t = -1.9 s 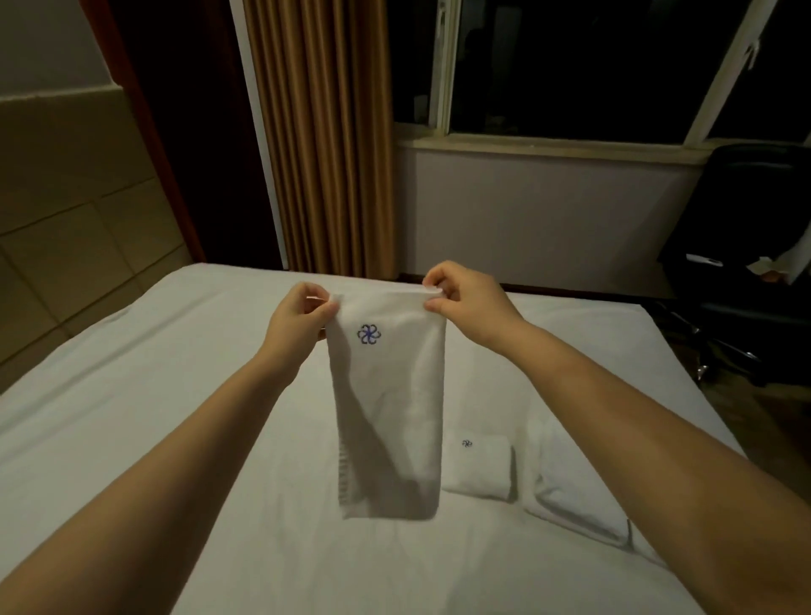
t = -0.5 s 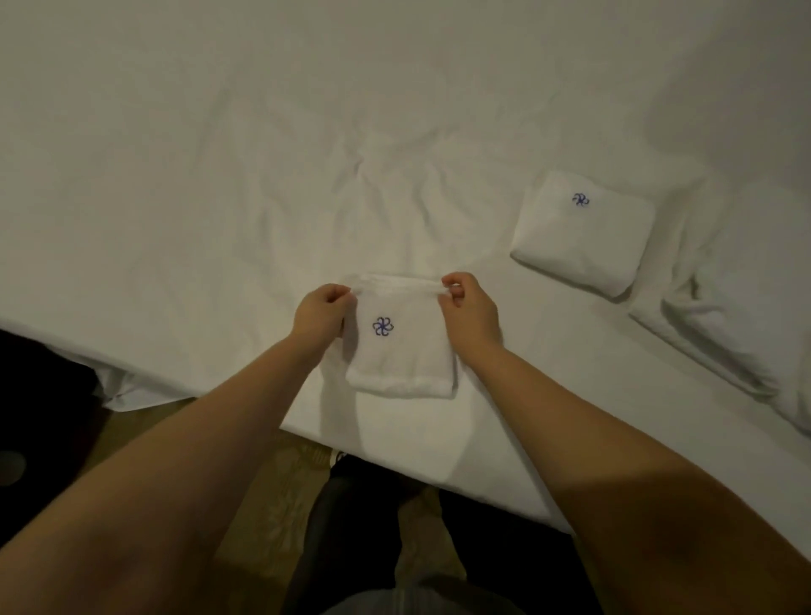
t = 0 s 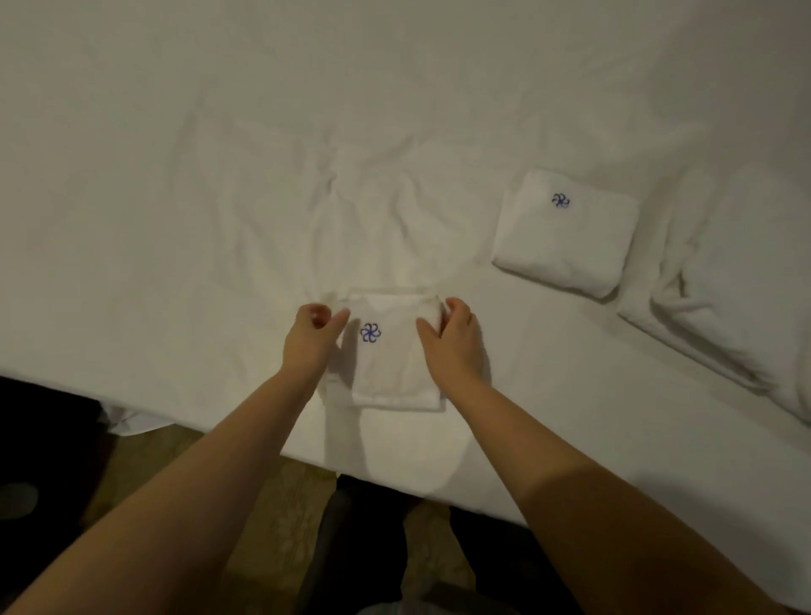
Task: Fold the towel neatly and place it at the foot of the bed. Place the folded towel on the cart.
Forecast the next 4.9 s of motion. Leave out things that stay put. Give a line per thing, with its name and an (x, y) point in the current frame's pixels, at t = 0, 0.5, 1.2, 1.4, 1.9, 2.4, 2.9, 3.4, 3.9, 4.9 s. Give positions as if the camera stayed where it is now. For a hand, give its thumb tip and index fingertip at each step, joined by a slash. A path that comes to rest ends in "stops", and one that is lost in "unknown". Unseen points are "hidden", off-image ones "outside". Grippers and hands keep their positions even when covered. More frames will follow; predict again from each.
small white towel with blue flower: (395, 351) (526, 231) (557, 229) stops
left hand: (346, 310)/(332, 314) (530, 232)/(518, 203) (573, 281)/(558, 226) (609, 280)/(572, 221) (556, 540)/(553, 520) outside outside outside outside outside
right hand: (421, 318)/(448, 301) (603, 216)/(600, 222) (603, 265)/(625, 218) (675, 269)/(698, 219) outside outside outside outside outside outside

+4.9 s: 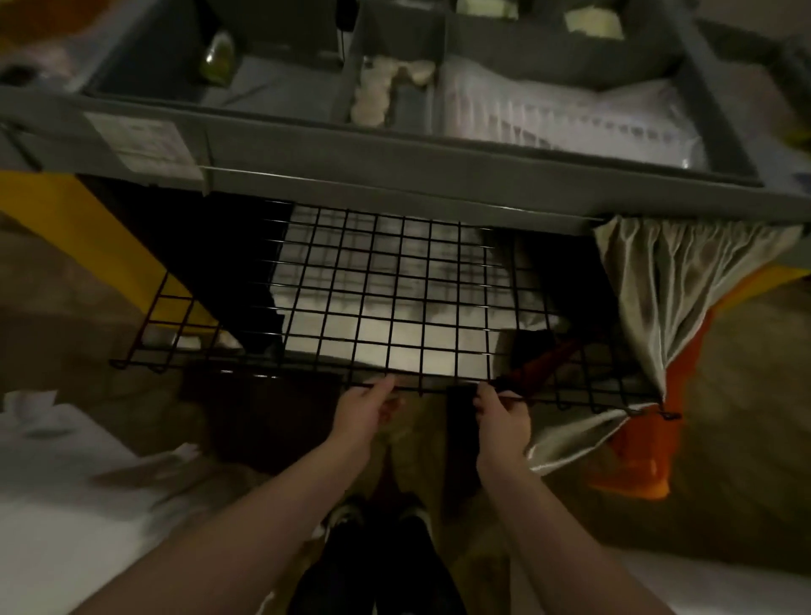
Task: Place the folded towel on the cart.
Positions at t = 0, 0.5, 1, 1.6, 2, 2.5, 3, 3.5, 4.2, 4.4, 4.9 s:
folded white towels with red logo: outside outside outside outside outside outside (174, 262) (251, 311) (223, 298) (222, 320) (222, 320)
black wire cart shelf: (395, 311) (408, 353) (364, 326) stops
left hand: (392, 379)/(398, 386) (368, 436)/(367, 443) outside outside outside outside (41, 337)/(37, 301) (160, 371)/(154, 346) (171, 352)/(152, 317) outside outside
right hand: (482, 388)/(487, 393) (453, 442)/(473, 434) (169, 567)/(159, 566) outside outside outside (184, 340)/(209, 313) (273, 344)/(308, 316) (196, 357)/(207, 320) (47, 436)/(44, 428) outside

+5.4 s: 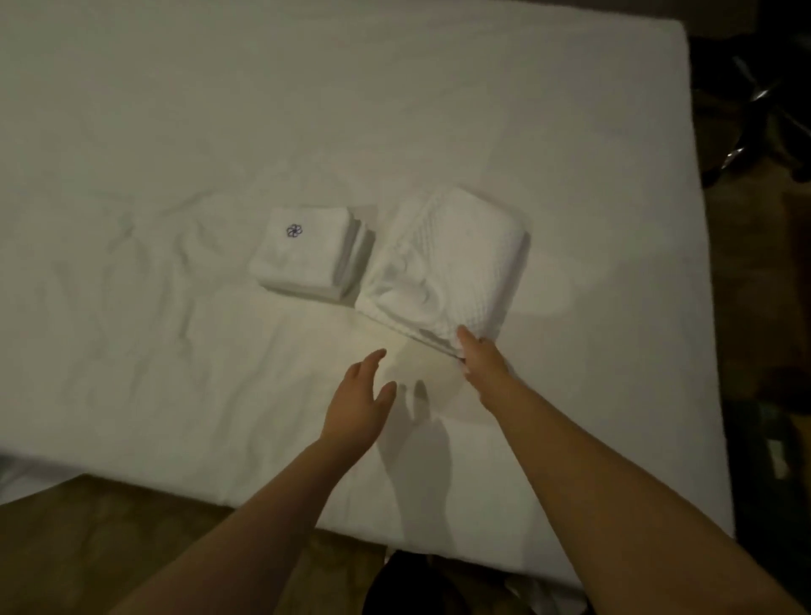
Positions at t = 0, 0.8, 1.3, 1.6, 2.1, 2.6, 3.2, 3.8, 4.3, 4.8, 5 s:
small white towel with blue flower: (304, 247) (304, 247) (304, 247) (304, 247) (304, 247) (304, 247) (304, 247) (304, 247) (317, 257) (423, 421) outside
folded white textured towel: (446, 269) (727, 487) hidden hidden outside outside hidden hidden hidden hidden hidden
left hand: (391, 381)/(381, 346) (786, 493)/(789, 536) unknown
right hand: (454, 327)/(464, 342) outside unknown

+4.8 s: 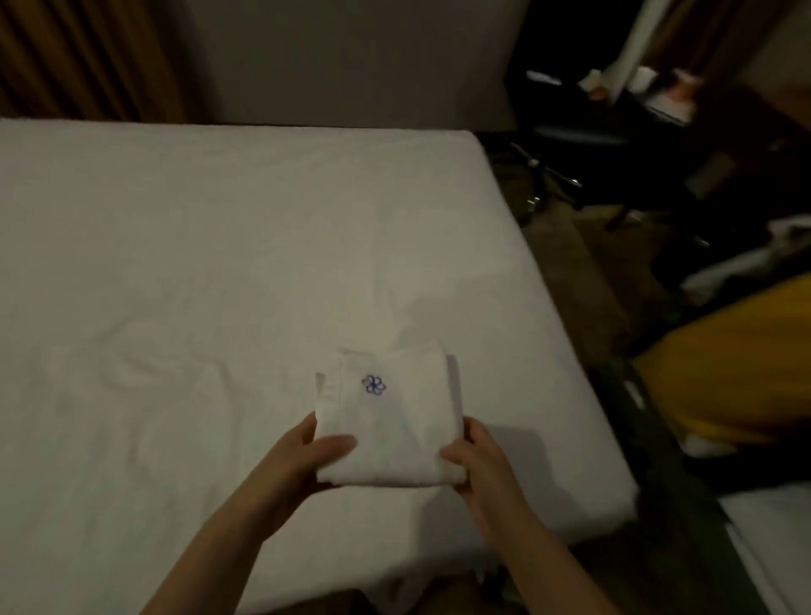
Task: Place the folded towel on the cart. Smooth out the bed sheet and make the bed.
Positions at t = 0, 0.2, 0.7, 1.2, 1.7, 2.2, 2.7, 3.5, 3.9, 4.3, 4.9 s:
small white towel with blue flower: (388, 416) (662, 470) outside outside outside outside outside outside outside outside hidden
left hand: (359, 461)/(361, 406) (754, 591)/(644, 451) outside outside outside outside outside outside outside outside (741, 590)/(752, 607)
right hand: (441, 459)/(432, 430) (699, 531)/(692, 483) outside outside outside outside outside outside outside outside outside

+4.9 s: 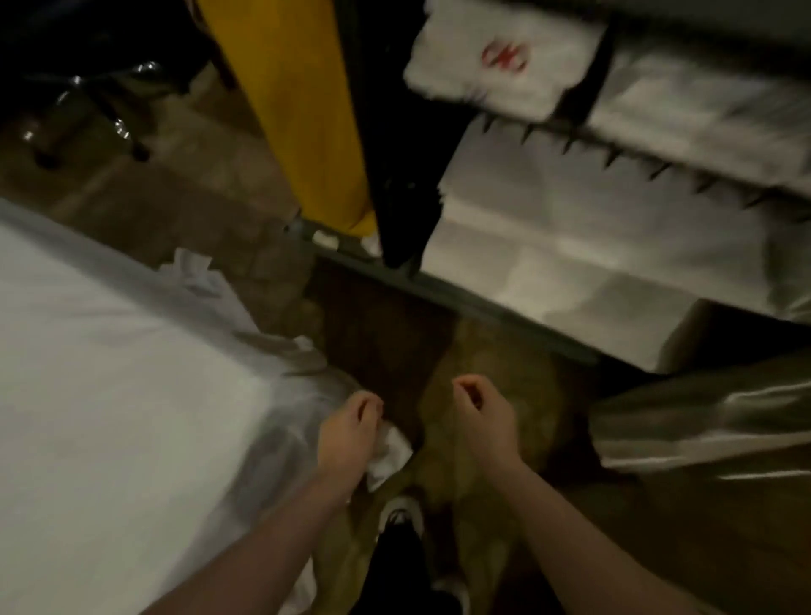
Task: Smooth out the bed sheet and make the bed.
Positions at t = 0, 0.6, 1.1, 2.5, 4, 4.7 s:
loose white bed sheet: (383, 450) (356, 433) (362, 427) hidden outside hidden
left hand: (370, 399)/(384, 406) (320, 439)/(313, 421) (353, 426)/(335, 406) unknown
right hand: (457, 386)/(448, 384) (349, 424)/(353, 408) (385, 429)/(388, 423) unknown

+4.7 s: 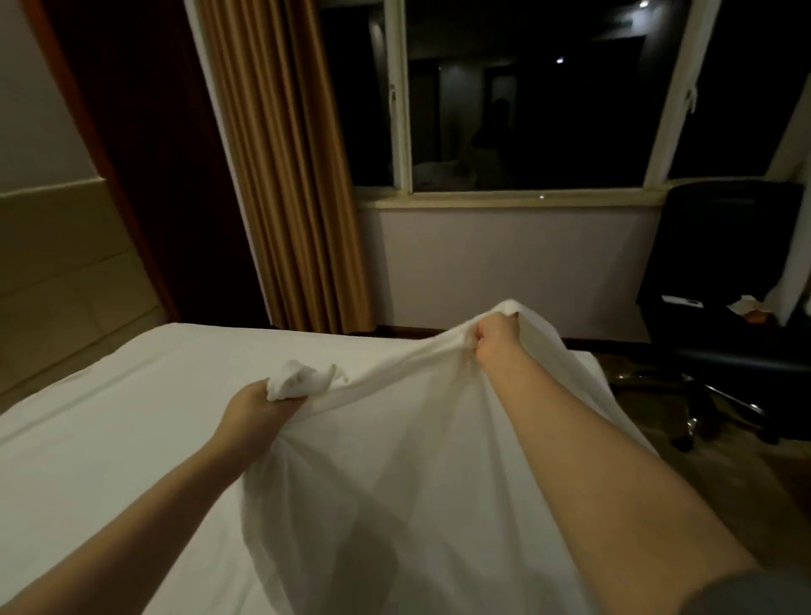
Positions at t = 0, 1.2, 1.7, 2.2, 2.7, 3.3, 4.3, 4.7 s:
loose white bed sheet: (418, 476) (269, 597) (302, 610) (319, 590) (322, 546) (301, 559) (75, 497) (62, 521)
left hand: (305, 381)/(306, 380) (107, 609)/outside (111, 606)/(141, 607) (254, 574)/(243, 606) (191, 580)/(213, 567) (198, 526)/(211, 539) outside outside
right hand: (480, 325)/(495, 310) (144, 550)/(143, 562) (325, 580)/(327, 594) (217, 609)/outside (272, 537)/(292, 514) outside outside/(8, 492) (28, 461)/(55, 484)

